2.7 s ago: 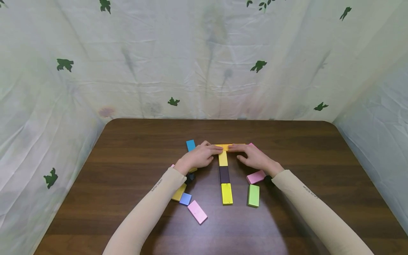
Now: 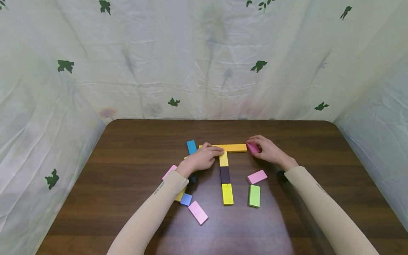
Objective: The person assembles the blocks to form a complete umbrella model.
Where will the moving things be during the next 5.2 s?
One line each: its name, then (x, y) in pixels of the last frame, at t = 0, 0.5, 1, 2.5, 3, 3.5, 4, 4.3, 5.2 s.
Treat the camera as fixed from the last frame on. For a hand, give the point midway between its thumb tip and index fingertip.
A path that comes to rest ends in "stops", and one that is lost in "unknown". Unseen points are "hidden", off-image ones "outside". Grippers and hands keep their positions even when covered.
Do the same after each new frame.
dark pink block: (253, 148) (251, 143) (249, 141) stops
light pink block: (258, 177) (258, 177) (258, 177) (258, 177) (258, 177) (258, 177) (257, 177) (257, 177) (255, 160)
right hand: (243, 147) (243, 142) (241, 141) (245, 146) (246, 159) (248, 168) (248, 178) (248, 177) (246, 161)

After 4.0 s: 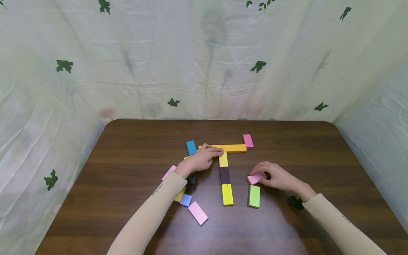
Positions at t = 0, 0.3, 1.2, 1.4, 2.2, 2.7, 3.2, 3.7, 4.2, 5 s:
light pink block: (257, 178) (257, 178) (254, 160) (254, 158) (249, 145) (246, 138) (245, 133) (243, 130) stops
right hand: (248, 178) (248, 178) (246, 161) (246, 158) (242, 145) (238, 139) (238, 134) (237, 130) stops

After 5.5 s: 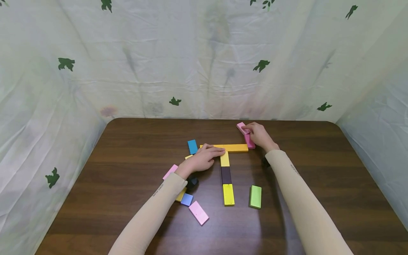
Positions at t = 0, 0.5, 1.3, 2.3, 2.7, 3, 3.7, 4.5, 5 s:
lime green block: (256, 197) (256, 197) (256, 197) (256, 197) (256, 197) (256, 197) (250, 195) (246, 182) (247, 172)
right hand: (241, 129) (241, 130) (248, 135) (245, 159) (245, 174) (247, 183) (246, 188) (242, 181) (245, 171)

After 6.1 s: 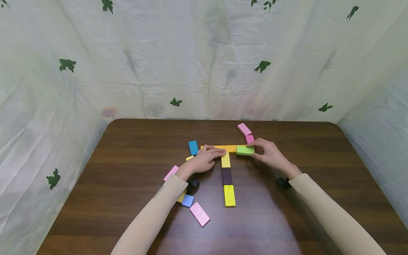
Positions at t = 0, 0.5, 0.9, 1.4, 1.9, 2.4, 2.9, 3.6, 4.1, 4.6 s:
lime green block: (245, 151) (241, 143) (238, 137) (235, 131) (233, 127) (230, 126) stops
right hand: (243, 151) (239, 143) (236, 137) (232, 131) (230, 127) stops

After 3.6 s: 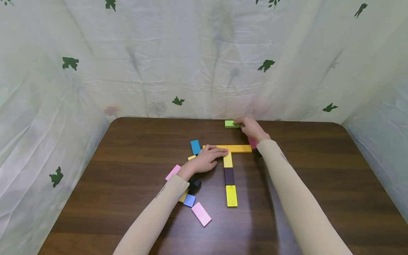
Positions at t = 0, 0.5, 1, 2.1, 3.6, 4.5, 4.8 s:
right hand: (232, 124) (232, 124) (232, 124) (234, 125) (239, 126) (244, 130) (244, 132)

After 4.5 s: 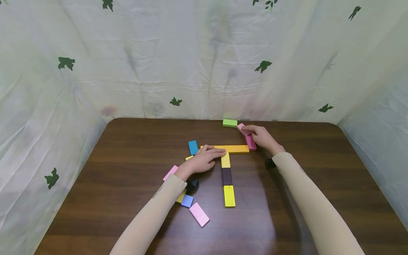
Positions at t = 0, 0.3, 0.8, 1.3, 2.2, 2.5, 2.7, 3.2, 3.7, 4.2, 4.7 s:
teal blue block: (193, 147) (193, 147) (193, 147) (193, 147) (193, 147) (193, 148) (192, 147) (192, 147) (193, 144) (194, 142) (198, 138)
left hand: (214, 157) (215, 157) (212, 156) (199, 152) (190, 150) (190, 150) (189, 149) (191, 148) (188, 146) (188, 143) (192, 138)
right hand: (241, 130) (241, 132) (239, 136) (233, 142) (223, 153) stops

